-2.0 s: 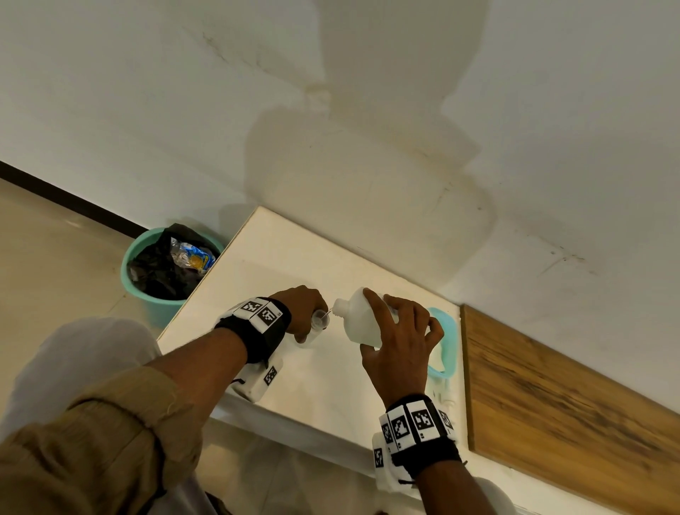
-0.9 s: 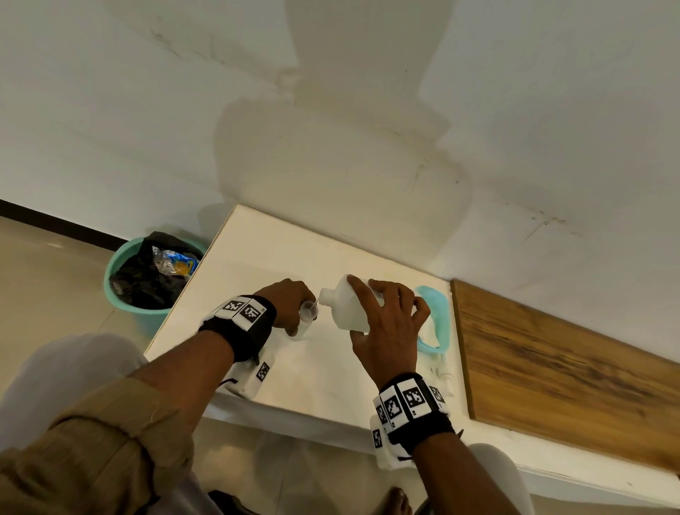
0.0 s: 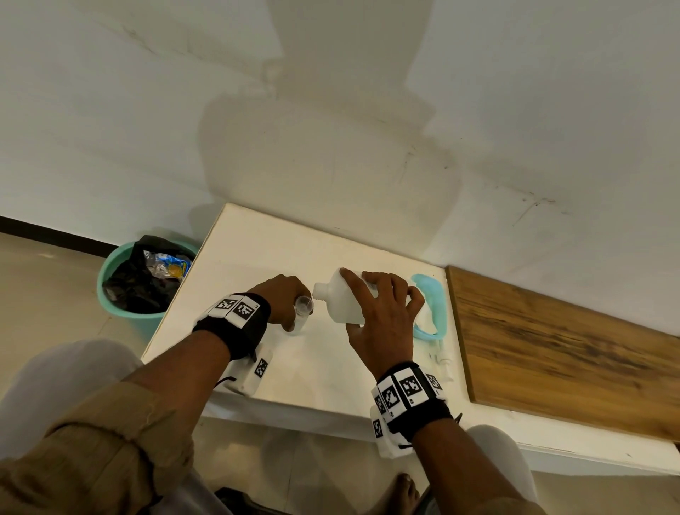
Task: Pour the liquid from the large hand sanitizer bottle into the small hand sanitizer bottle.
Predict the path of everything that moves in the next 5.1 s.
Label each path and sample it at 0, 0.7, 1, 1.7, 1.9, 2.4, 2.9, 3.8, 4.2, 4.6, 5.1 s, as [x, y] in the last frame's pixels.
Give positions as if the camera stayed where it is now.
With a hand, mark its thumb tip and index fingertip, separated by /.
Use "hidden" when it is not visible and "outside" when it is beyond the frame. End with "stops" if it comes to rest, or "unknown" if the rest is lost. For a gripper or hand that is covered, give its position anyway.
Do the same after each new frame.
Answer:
large translucent sanitizer bottle with blue label: [345, 297] [346, 297] [347, 297] [347, 297] [347, 297] [347, 297] [348, 297] [349, 295] [348, 296] [348, 299] [374, 309]
small clear sanitizer bottle: [299, 320] [299, 319] [299, 320] [299, 319] [299, 320] [298, 320] [298, 321] [301, 319] [301, 320] [305, 317] [309, 295]
small clear funnel: [304, 305] [304, 304] [305, 305] [305, 305] [304, 305] [303, 304] [304, 304] [307, 302] [307, 303] [308, 301] [314, 278]
left hand: [287, 329]/[305, 316] [286, 328]/[305, 315] [286, 329]/[305, 315] [285, 328]/[306, 314] [285, 327]/[306, 314] [284, 326]/[306, 314] [285, 327]/[307, 314] [289, 326]/[310, 312] [289, 327]/[310, 312] [292, 325]/[313, 310] [305, 310]/[315, 286]
right hand: [351, 323]/[351, 273] [351, 324]/[351, 273] [352, 324]/[352, 273] [353, 324]/[351, 274] [353, 324]/[352, 274] [353, 324]/[351, 273] [353, 324]/[352, 273] [355, 322]/[353, 270] [354, 322]/[353, 273] [347, 323]/[359, 275] [356, 309]/[393, 288]

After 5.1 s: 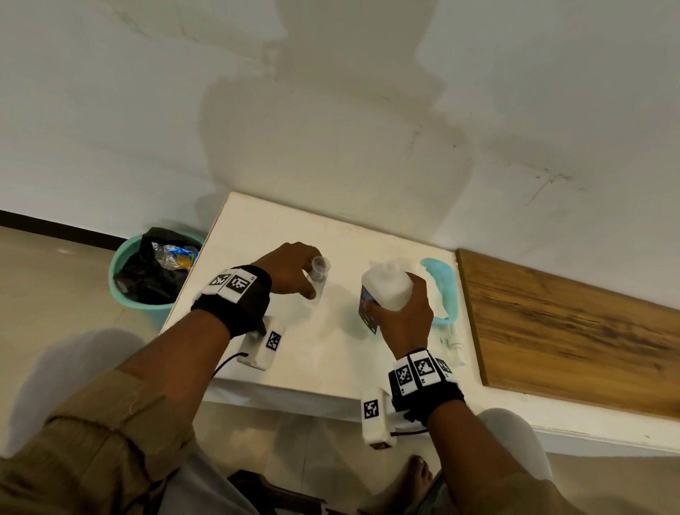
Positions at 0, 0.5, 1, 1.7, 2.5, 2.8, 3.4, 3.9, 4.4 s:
large translucent sanitizer bottle with blue label: [382, 294] [387, 295] [374, 268] [374, 263] [371, 265] stops
small clear sanitizer bottle: [316, 282] [312, 279] [321, 290] [322, 292] [322, 293] stops
small clear funnel: [320, 264] [317, 260] [327, 272] [328, 273] [326, 276] stops
left hand: [312, 297]/[322, 273] [313, 290]/[318, 267] [319, 303]/[324, 277] [319, 304]/[326, 280] [317, 307]/[324, 283] stops
right hand: [364, 295]/[402, 273] [369, 298]/[408, 274] [368, 289]/[385, 245] [382, 288]/[380, 238] [384, 293]/[377, 241] stops

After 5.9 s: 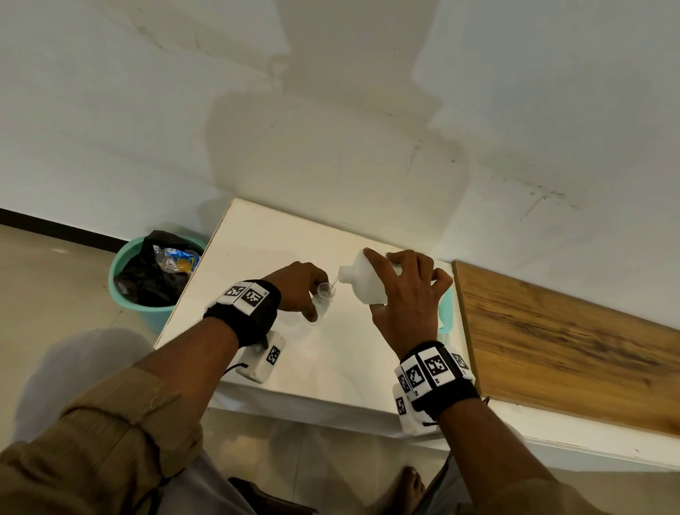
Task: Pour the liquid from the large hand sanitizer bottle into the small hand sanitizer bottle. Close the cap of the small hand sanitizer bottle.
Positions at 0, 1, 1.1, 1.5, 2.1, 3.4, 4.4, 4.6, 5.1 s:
large translucent sanitizer bottle with blue label: [369, 278] [366, 280] [366, 280] [378, 279] [395, 301] stops
small clear sanitizer bottle: [320, 306] [322, 306] [322, 306] [324, 295] [307, 286] [285, 313] stops
small clear funnel: [325, 290] [328, 290] [327, 290] [329, 278] [310, 269] [291, 294] [305, 289] [318, 281] [332, 280]
left hand: [313, 319]/[321, 296] [314, 319]/[322, 299] [314, 319]/[322, 298] [320, 310]/[327, 286] [306, 299]/[307, 276] [285, 322]/[296, 295] stops
right hand: [378, 306]/[376, 256] [376, 307]/[371, 257] [374, 307]/[371, 257] [362, 295]/[388, 260] [382, 303]/[420, 285] [285, 308]/[288, 282] [304, 295]/[307, 280] [314, 286]/[319, 272] [325, 287]/[332, 270]

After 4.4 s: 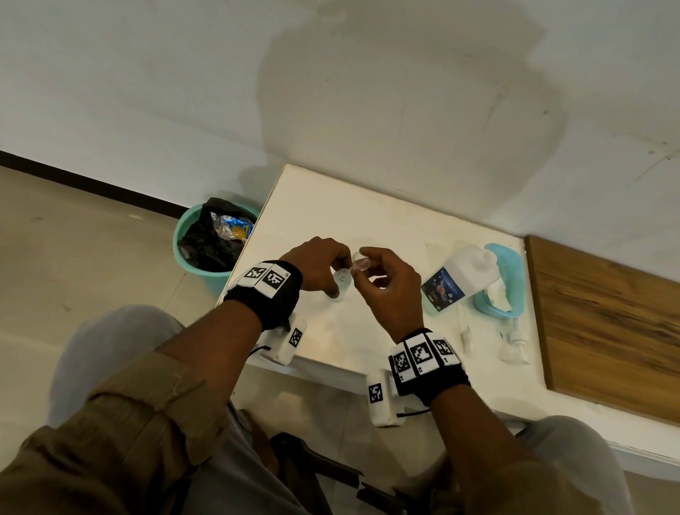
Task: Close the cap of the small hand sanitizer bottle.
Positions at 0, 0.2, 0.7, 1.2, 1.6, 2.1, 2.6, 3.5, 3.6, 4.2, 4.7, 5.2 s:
large translucent sanitizer bottle with blue label: [458, 279] [458, 279] [458, 279] [458, 279] [458, 279] [458, 279] [458, 279] [458, 279] [458, 279] [458, 279] [458, 279] [479, 275]
small clear funnel: [360, 262] [374, 254] [388, 253] [383, 234] hidden hidden hidden hidden hidden [385, 217] stops
large white pump head with tube: [513, 342] [513, 342] [513, 342] [513, 342] [513, 342] [513, 342] [513, 342] [513, 342] [513, 342] [513, 342] [515, 341] [624, 275]
left hand: [336, 298]/[344, 273] [335, 297]/[345, 273] [338, 297]/[347, 271] [339, 295]/[350, 271] [339, 298]/[350, 273] [342, 298]/[353, 274] [337, 296]/[350, 272] [384, 278]/[383, 251] [405, 273]/[403, 245] [432, 282]/[435, 258] [461, 298]/[449, 252] [484, 296]/[460, 250]
right hand: [359, 268]/[362, 252] [370, 259]/[376, 245] [382, 260]/[389, 243] [387, 236]/[386, 234] [400, 222]/[390, 217] [394, 220]/[387, 215] [387, 222]/[389, 207] [448, 250]/[441, 248] [483, 258]/[475, 256] [535, 323]/[542, 319] [516, 336]/[540, 331] [610, 273]/[628, 273]

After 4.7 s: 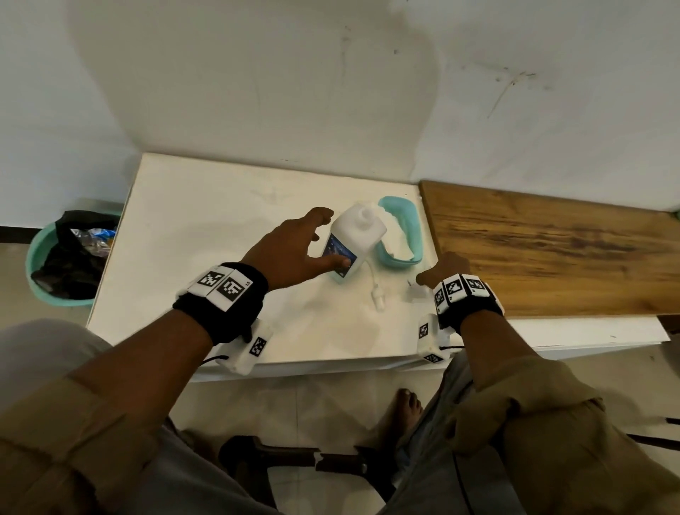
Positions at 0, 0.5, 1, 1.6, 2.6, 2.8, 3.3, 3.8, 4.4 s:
large translucent sanitizer bottle with blue label: [352, 240] [357, 236] [354, 234] [337, 236] [326, 236] stops
large white pump head with tube: [418, 287] [480, 205] [461, 159] [407, 169] [346, 205] stops
left hand: [348, 263]/[332, 217] [370, 254]/[344, 213] [356, 255]/[335, 220] [337, 256]/[318, 219] [336, 258]/[319, 221] [336, 258]/[319, 221] [337, 257]/[320, 218] stops
right hand: [419, 281]/[440, 271] [473, 204]/[489, 201] [452, 167]/[468, 142] [398, 184]/[407, 154] [341, 220]/[345, 201] [340, 221]/[347, 204] [338, 223]/[354, 209] [324, 220]/[355, 212] [333, 218]/[354, 211]

